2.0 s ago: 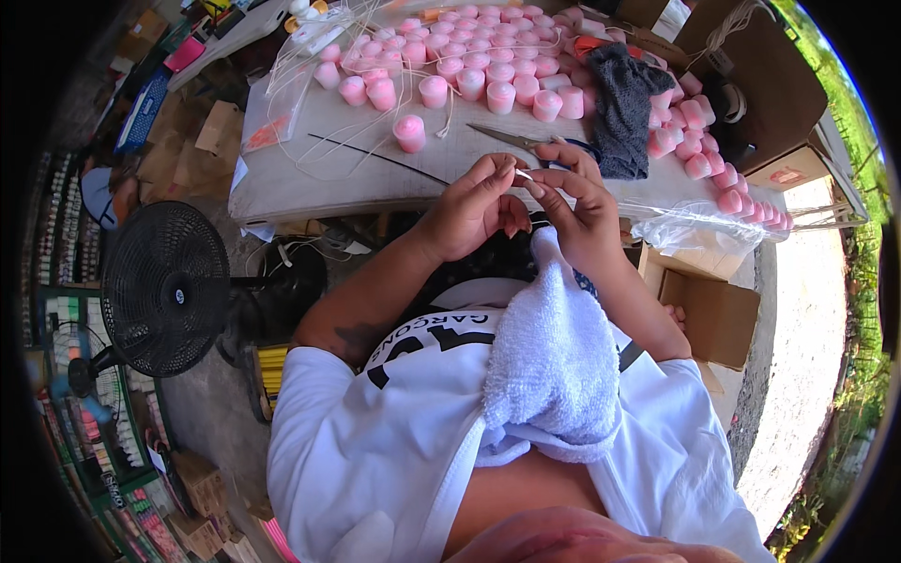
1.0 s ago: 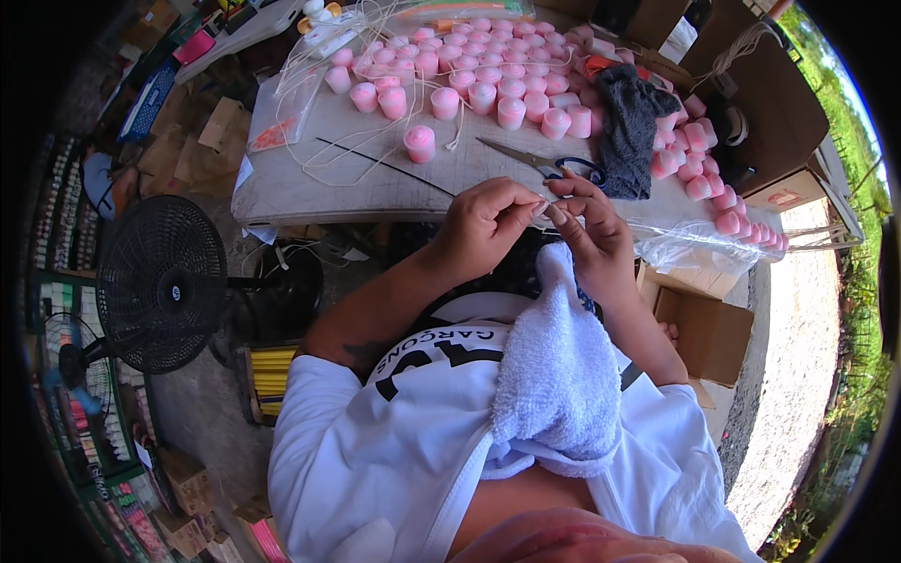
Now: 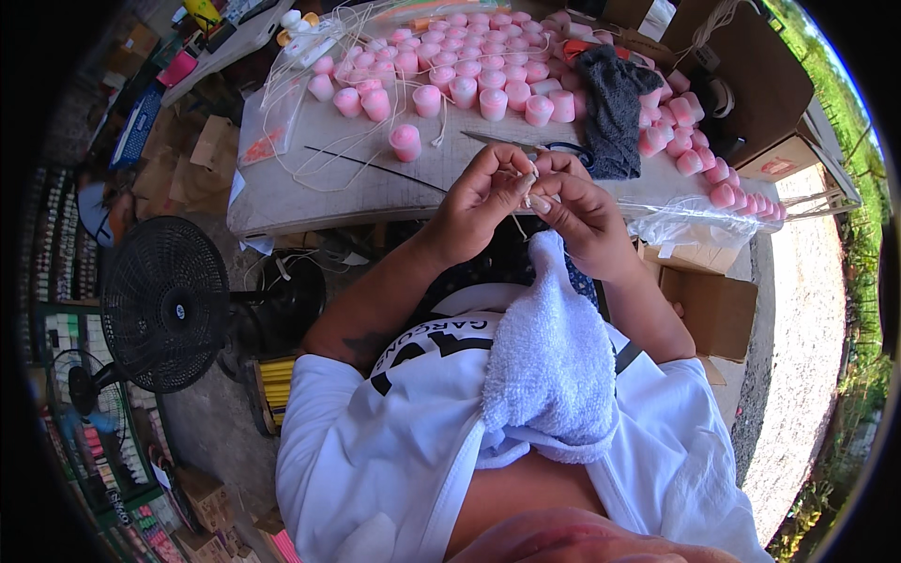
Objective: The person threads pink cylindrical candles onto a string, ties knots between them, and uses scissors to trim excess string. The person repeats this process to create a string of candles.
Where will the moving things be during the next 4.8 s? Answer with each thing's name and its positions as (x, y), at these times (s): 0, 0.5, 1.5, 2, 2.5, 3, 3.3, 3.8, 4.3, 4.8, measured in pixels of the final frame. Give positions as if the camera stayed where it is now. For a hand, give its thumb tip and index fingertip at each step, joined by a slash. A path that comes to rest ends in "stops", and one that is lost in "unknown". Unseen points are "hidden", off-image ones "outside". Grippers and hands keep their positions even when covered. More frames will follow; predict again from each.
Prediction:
long white wick string: (527, 197) (522, 192) (521, 184) (511, 237) (510, 239) (510, 237) (505, 236) (500, 240) (496, 238) (498, 231)
left hand: (523, 184)/(527, 172) (527, 188)/(519, 163) (505, 175)/(495, 173) (513, 189)/(505, 192) (509, 192)/(500, 195) (509, 194)/(501, 196) (505, 191)/(497, 193) (505, 187)/(493, 191) (490, 197)/(480, 199) (487, 199)/(476, 203)
right hand: (534, 208)/(525, 197) (545, 210)/(525, 203) (545, 198)/(548, 184) (530, 210)/(531, 194) (525, 216)/(523, 191) (540, 214)/(537, 200) (534, 208)/(529, 193) (526, 211)/(518, 194) (536, 220)/(523, 204) (533, 214)/(531, 198)

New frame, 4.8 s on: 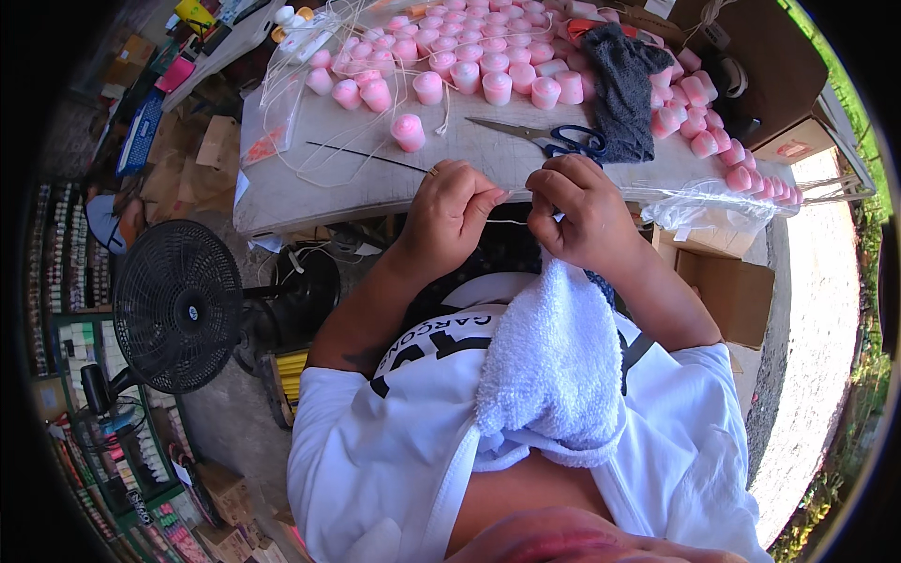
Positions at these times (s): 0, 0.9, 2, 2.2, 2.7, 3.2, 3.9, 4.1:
pink cylindrical candle: (408, 132) (412, 129) (392, 163) (398, 170) (408, 185) (414, 178) (424, 191) (426, 190)
long white wick string: (508, 221) (529, 212) (487, 192) (488, 193) (479, 189) (505, 211) (518, 212) (513, 213)
left hand: (496, 188)/(484, 193) (436, 131)/(407, 107) (351, 151)/(388, 140) (348, 156)/(401, 139) (354, 177)/(418, 144) (422, 184)/(430, 142) (454, 212)/(439, 163) (457, 208)/(440, 163)
right hand: (544, 202)/(542, 186) (566, 170)/(556, 161) (491, 179)/(483, 152) (489, 185)/(482, 160) (480, 203)/(477, 165) (532, 204)/(541, 189) (610, 253)/(599, 232) (611, 260)/(608, 253)

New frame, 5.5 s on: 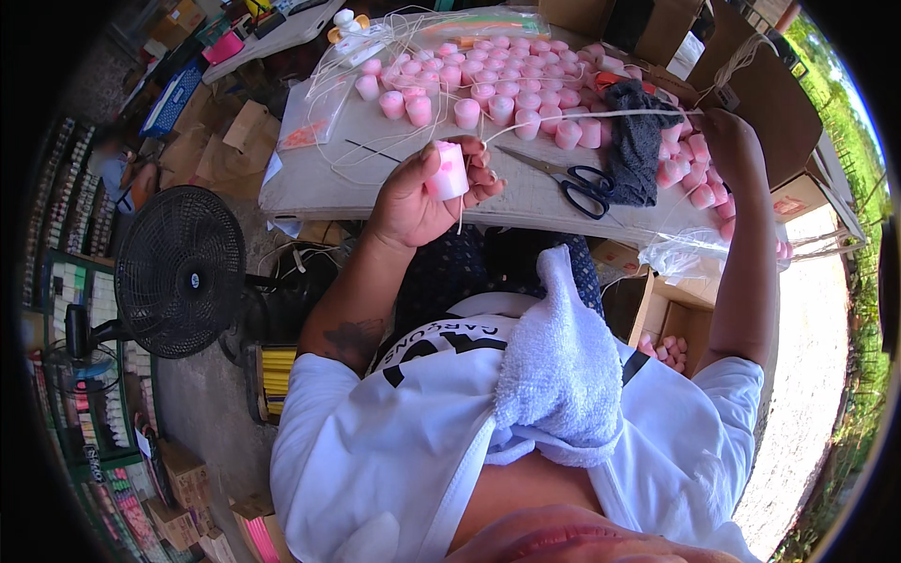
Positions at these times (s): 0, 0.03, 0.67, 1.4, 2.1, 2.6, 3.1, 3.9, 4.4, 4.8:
pink cylindrical candle: (446, 170) (438, 160) (403, 139) (464, 152) (494, 168) (500, 171) (513, 178) (541, 193) (589, 212) (602, 222)
long white wick string: (577, 115) (570, 116) (522, 136) (614, 217) (521, 190) (524, 190) (541, 198) (511, 178) (434, 192) (446, 267)
left hand: (416, 145)/(477, 148) (402, 130)/(466, 135) (360, 117)/(434, 112) (428, 117)/(476, 143) (440, 142)/(498, 155) (457, 153)/(503, 159) (490, 172)/(512, 161) (525, 189)/(530, 150) (233, 201)/(254, 188) (279, 316)/(285, 329)
right hand: (693, 118)/(695, 123) (690, 134)/(692, 139) (618, 234)/(616, 218) (611, 182)/(615, 171) (535, 205)/(538, 192) (531, 202)/(534, 188) (542, 204)/(547, 194) (528, 222)/(542, 165) (594, 234)/(591, 190) (603, 243)/(607, 207)

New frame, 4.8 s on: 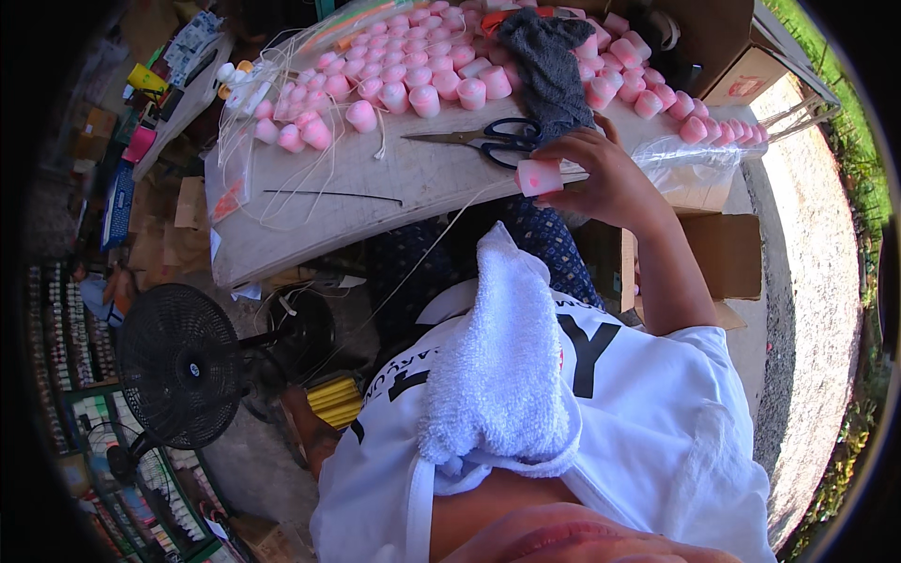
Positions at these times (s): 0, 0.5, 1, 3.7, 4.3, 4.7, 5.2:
pink cylindrical candle: (539, 176) (437, 212) (449, 214) (419, 182) (411, 183) (412, 188) (376, 160)
long white wick string: (422, 260) (396, 263) (400, 251) hidden hidden hidden hidden
blue-handled scissors: (473, 138) (473, 138) (473, 138) (585, 106) (604, 65) (472, 102) (509, 116)
left hand: (283, 366)/(294, 376) (371, 270)/(369, 232) (386, 279)/(378, 247) (450, 194)/(417, 166) (446, 193)/(414, 165) (441, 192)/(410, 164) (379, 157)/(399, 151)
right hand: (548, 198)/(538, 158) (455, 238)/(440, 189) (463, 241)/(452, 192) (489, 177)/(490, 110) (467, 178)/(465, 136) (451, 182)/(445, 146) (489, 156)/(486, 144)

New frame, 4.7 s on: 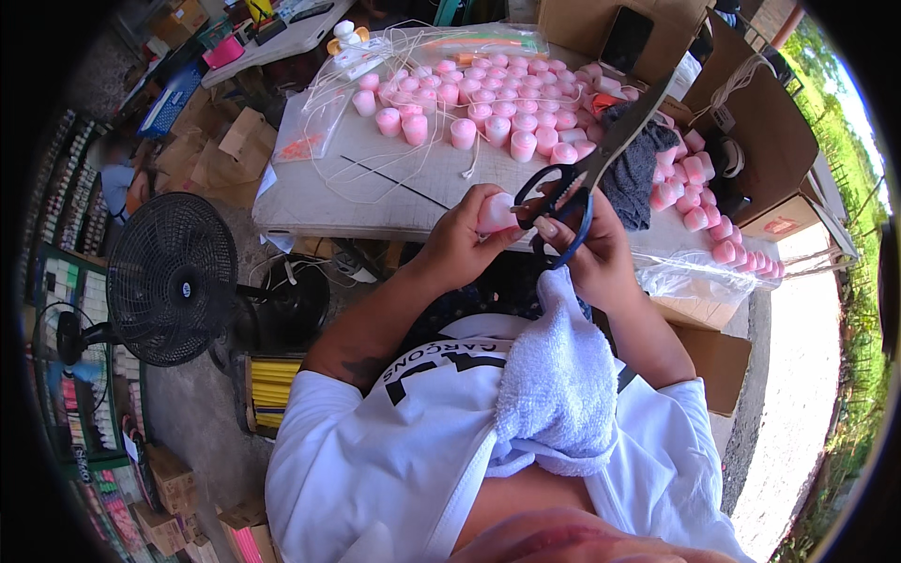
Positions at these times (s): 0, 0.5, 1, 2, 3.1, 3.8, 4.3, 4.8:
pink cylindrical candle: (496, 213) (467, 173) (485, 181) (477, 193) (440, 126) (436, 129) (432, 159) (575, 254)
long white wick string: hidden hidden hidden hidden (467, 155) (466, 155) (442, 225) (542, 250)
blue-handled scissors: (591, 169) (595, 188) (593, 195) (703, 213) (495, 216) (486, 208) (562, 196) (550, 180)
left hand: (519, 227)/(503, 191) (474, 172)/(489, 175) (498, 196)/(495, 172) (499, 213)/(485, 171) (405, 122)/(460, 106) (399, 130)/(459, 109) (412, 149)/(438, 147) (543, 247)/(547, 250)
right hand: (551, 224)/(557, 193) (565, 213)/(566, 203) (559, 215)/(558, 195) (601, 215)/(599, 188) (538, 228)/(485, 275) (521, 219)/(477, 268) (560, 226)/(581, 215) (564, 280)/(562, 242)

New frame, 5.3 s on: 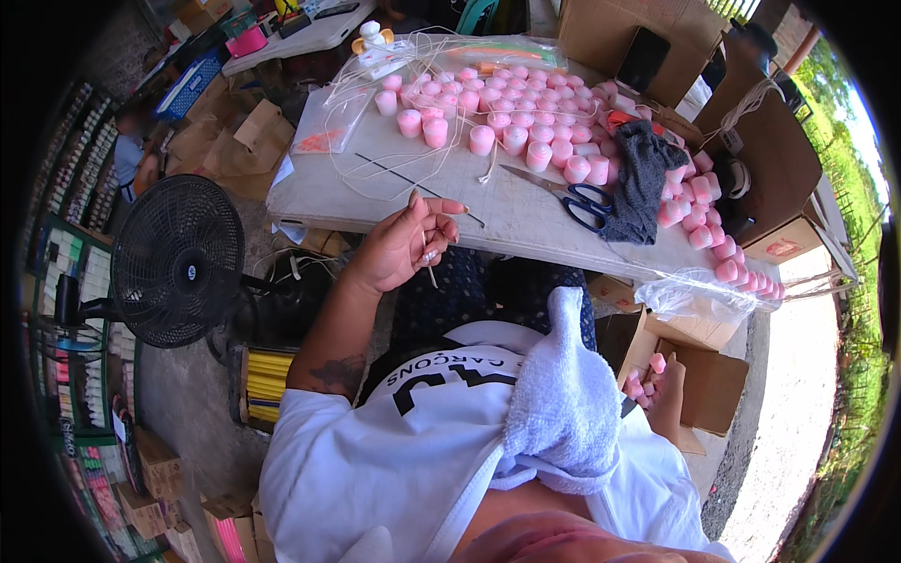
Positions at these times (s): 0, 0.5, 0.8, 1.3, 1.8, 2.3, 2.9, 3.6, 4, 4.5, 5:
long white wick string: (429, 265) (528, 277) (532, 264) (528, 259) (530, 268) (542, 256) (534, 263) (537, 261) (538, 253) (537, 262) (538, 262)
left hand: (411, 192)/(462, 209) (496, 199)/(575, 229) (318, 148)/(350, 133) (266, 159)/(307, 137) (281, 159)/(327, 145) (283, 158)/(326, 154) (280, 159)/(320, 148) (167, 129)/(187, 76) (159, 178)/(182, 101) (153, 205)/(198, 119) (342, 132)/(355, 135)
right hand: (646, 385)/(650, 389) (537, 295)/(519, 275) (600, 215)/(581, 221) (600, 201)/(586, 203) (579, 206)/(566, 207) (610, 197)/(593, 197) stops

